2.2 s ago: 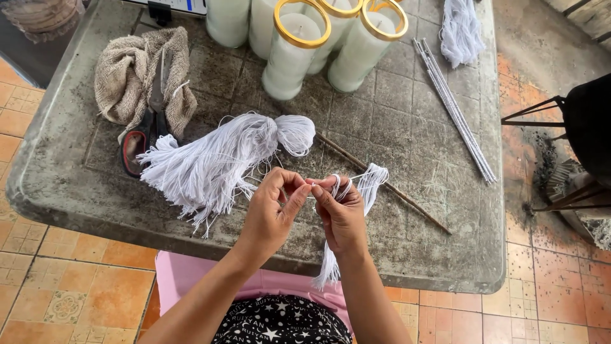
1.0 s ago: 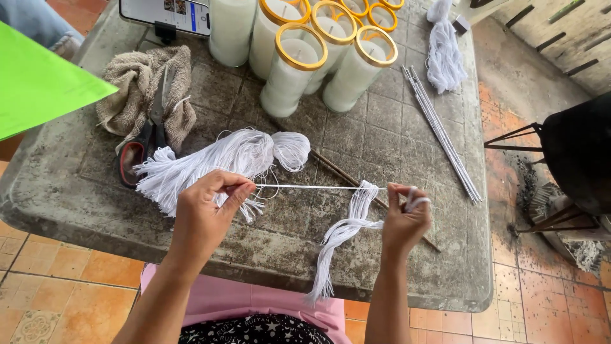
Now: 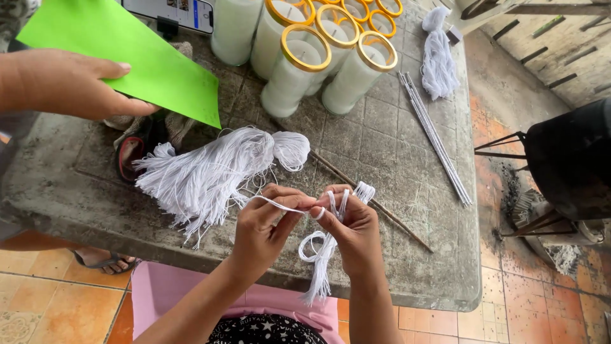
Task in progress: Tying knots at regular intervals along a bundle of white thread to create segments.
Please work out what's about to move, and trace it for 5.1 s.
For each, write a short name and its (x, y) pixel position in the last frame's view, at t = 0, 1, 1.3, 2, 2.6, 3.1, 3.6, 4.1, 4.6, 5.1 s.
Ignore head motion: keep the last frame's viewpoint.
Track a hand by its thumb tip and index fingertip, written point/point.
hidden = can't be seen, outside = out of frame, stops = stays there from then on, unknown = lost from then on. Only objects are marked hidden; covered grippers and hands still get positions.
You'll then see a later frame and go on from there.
small bunch of white threads: (336, 204) (333, 189) (324, 203) (343, 201) (335, 191) (326, 187) (346, 208) (350, 200) (331, 204) (328, 203)
left hand: (306, 208)/(313, 201) (306, 213)/(305, 210) (310, 220)/(310, 210) (308, 211)/(311, 178) (303, 200)/(300, 203) (292, 207)/(295, 205) (315, 218)/(317, 212) (315, 231)/(306, 239) (317, 207)/(314, 208) (319, 209)/(318, 211)
right hand: (311, 211)/(315, 209) (307, 193)/(311, 187) (307, 218)/(303, 208) (319, 202)/(322, 200) (310, 199)/(314, 198) (309, 193)/(310, 193) (316, 222)/(316, 221) (332, 203)/(332, 203) (323, 209)/(321, 210) (322, 205)/(315, 210)

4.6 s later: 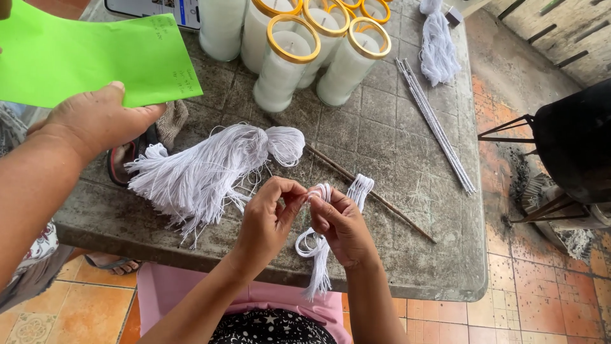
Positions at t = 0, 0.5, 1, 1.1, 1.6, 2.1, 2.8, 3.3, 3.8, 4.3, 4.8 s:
small bunch of white threads: (320, 193) (317, 193) (319, 196) (321, 198) (334, 189) (322, 185) (304, 203) (314, 196) (316, 193) (321, 199) (305, 194)
left hand: (304, 197)/(302, 198) (307, 198)/(306, 201) (291, 191)/(292, 197) (291, 191)/(292, 197) (291, 189)/(287, 193) (300, 194)/(296, 198) (288, 191)/(284, 194) (310, 196)/(309, 197) (303, 204)/(300, 210) (273, 213)/(264, 188) (285, 202)/(290, 222)
right hand: (312, 198)/(311, 199) (312, 194)/(305, 200) (311, 201)/(305, 202) (310, 200)/(304, 199) (323, 186)/(314, 180) (307, 193)/(304, 193) (302, 202)/(294, 205) (331, 179)/(307, 168) (335, 175)/(318, 161) (341, 175)/(323, 179) (349, 171)/(341, 178)

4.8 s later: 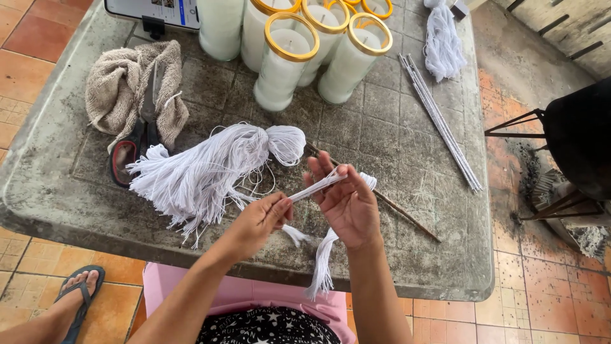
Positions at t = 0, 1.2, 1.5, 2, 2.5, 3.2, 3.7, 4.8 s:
small bunch of white threads: (307, 191) (304, 160) (297, 156) (304, 156) (322, 179) (407, 178) (346, 191) (364, 184)
doubled length of white thread: hidden hidden hidden hidden (291, 169) (327, 196) (295, 200) (319, 195)
left hand: (287, 200)/(293, 220) (263, 158)/(270, 151) (260, 158)/(267, 150) (273, 161)/(279, 152) (275, 164)/(277, 158) (298, 201)/(316, 195) (264, 200)/(260, 198) (293, 202)/(288, 200)
right hand: (351, 168)/(343, 176) (295, 163)/(291, 158) (283, 160)/(288, 158) (285, 161)/(287, 159) (310, 195)/(312, 193) (384, 175)/(390, 171) (320, 193)/(327, 196) (347, 197)/(352, 199)

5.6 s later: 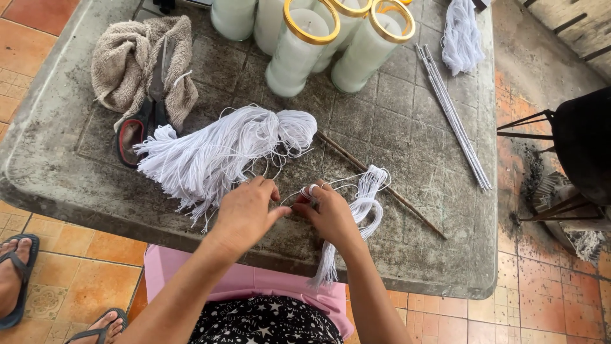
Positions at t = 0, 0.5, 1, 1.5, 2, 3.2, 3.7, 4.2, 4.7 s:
small bunch of white threads: (310, 193) (313, 193) (325, 163) (324, 181) (328, 183) (443, 182) (370, 179) (338, 176) (354, 191)
doubled length of white thread: (294, 196) (290, 199) (294, 161) (307, 176) (311, 179) (347, 177) (311, 177) (309, 191) (298, 191)
left hand: (287, 211)/(274, 206) (281, 217)/(269, 212) (279, 163)/(268, 170) (286, 167)/(284, 158) (306, 174)/(311, 170) (272, 189)/(284, 199) (291, 180)/(291, 183) (297, 209)/(306, 209) (317, 198)/(326, 190)
right hand: (294, 208)/(300, 202) (299, 204)/(305, 200) (297, 173)/(298, 156) (300, 189)/(301, 193) (304, 191)/(305, 191) (418, 167)/(423, 173) (359, 166)/(329, 178) (305, 182)/(302, 176) (322, 202)/(328, 198)

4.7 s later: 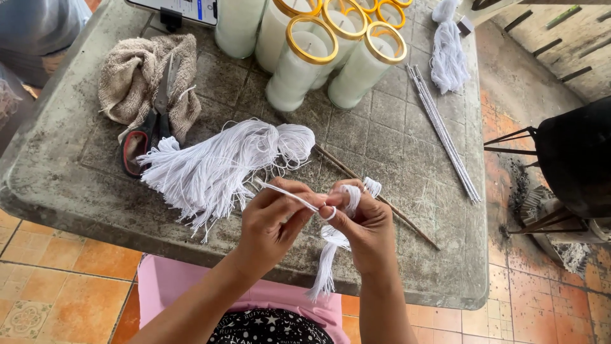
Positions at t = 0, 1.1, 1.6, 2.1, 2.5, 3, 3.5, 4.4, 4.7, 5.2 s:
thin wooden stick: (360, 182) (360, 182) (360, 182) (360, 182) (360, 182) (360, 182) (360, 182) (360, 182) (360, 182) (346, 183)
hank of knotted white threads: (330, 248) (330, 248) (330, 248) (330, 248) (330, 248) (330, 248) (330, 248) (330, 248) (330, 248) (373, 233)
small bunch of white threads: (350, 199) (338, 191) (329, 190) (330, 196) (343, 193) (344, 195) (353, 192) (426, 220) (439, 234) (453, 300)
doubled length of white thread: (298, 199) (314, 198) (316, 200) (304, 201) (309, 197) (323, 191) (327, 193) hidden hidden hidden
left hand: (316, 205)/(324, 198) (317, 203)/(318, 188) (315, 205)/(313, 204) (300, 192)/(297, 196) (309, 191)/(305, 200) (320, 187)/(317, 193) (324, 192)/(318, 198) (388, 216)/(401, 206) (398, 240)/(389, 241) (351, 188)/(355, 178)
right hand: (320, 210)/(326, 206) (329, 200)/(322, 202) (321, 196)/(314, 201) (315, 199)/(310, 202) (315, 202)/(313, 186) (318, 200)/(320, 198) (330, 197)/(330, 196) (413, 221)/(400, 202) (451, 234)/(446, 236) (459, 293)/(458, 295)

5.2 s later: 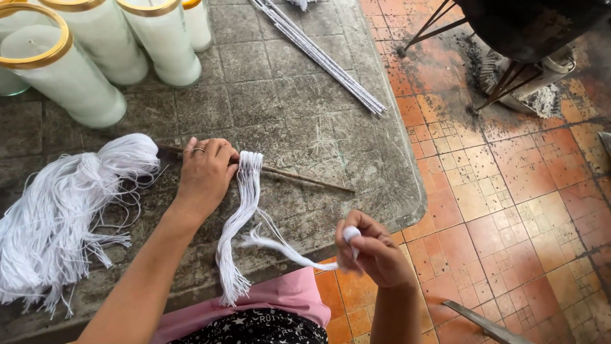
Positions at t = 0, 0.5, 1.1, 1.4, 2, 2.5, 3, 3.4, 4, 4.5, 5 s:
thin wooden stick: (239, 163) (277, 164) (142, 214) (142, 214) (189, 192) (245, 151) (255, 159) stops
hank of knotted white threads: (236, 222) (251, 217) (234, 204) (233, 205) (237, 212) (250, 225) (217, 246) stops
small bunch of white threads: (320, 264) (313, 256) (296, 245) (293, 245) (232, 218) (245, 229) (217, 247) stops
single white thread strand: hidden hidden hidden hidden hidden hidden hidden hidden (125, 201) (123, 231) (147, 240)
left hand: (237, 169)/(236, 157) (252, 171)/(259, 158) (139, 216)/(132, 214) (142, 217)/(133, 213) (183, 204)/(182, 192) (250, 160)/(249, 154) (124, 176)/(129, 166) (79, 198)/(80, 192) (87, 200)/(92, 196) (89, 197)/(90, 184) (65, 198)/(72, 188)
right hand: (350, 240)/(351, 241) (335, 189)/(338, 193) (308, 172)/(309, 173) (301, 172)/(304, 172) (242, 223)/(261, 192) (220, 296)/(247, 315) (179, 227)/(185, 214) (142, 192)/(141, 186) (119, 209)/(120, 209) (130, 250)/(126, 254) (133, 202)/(138, 193)

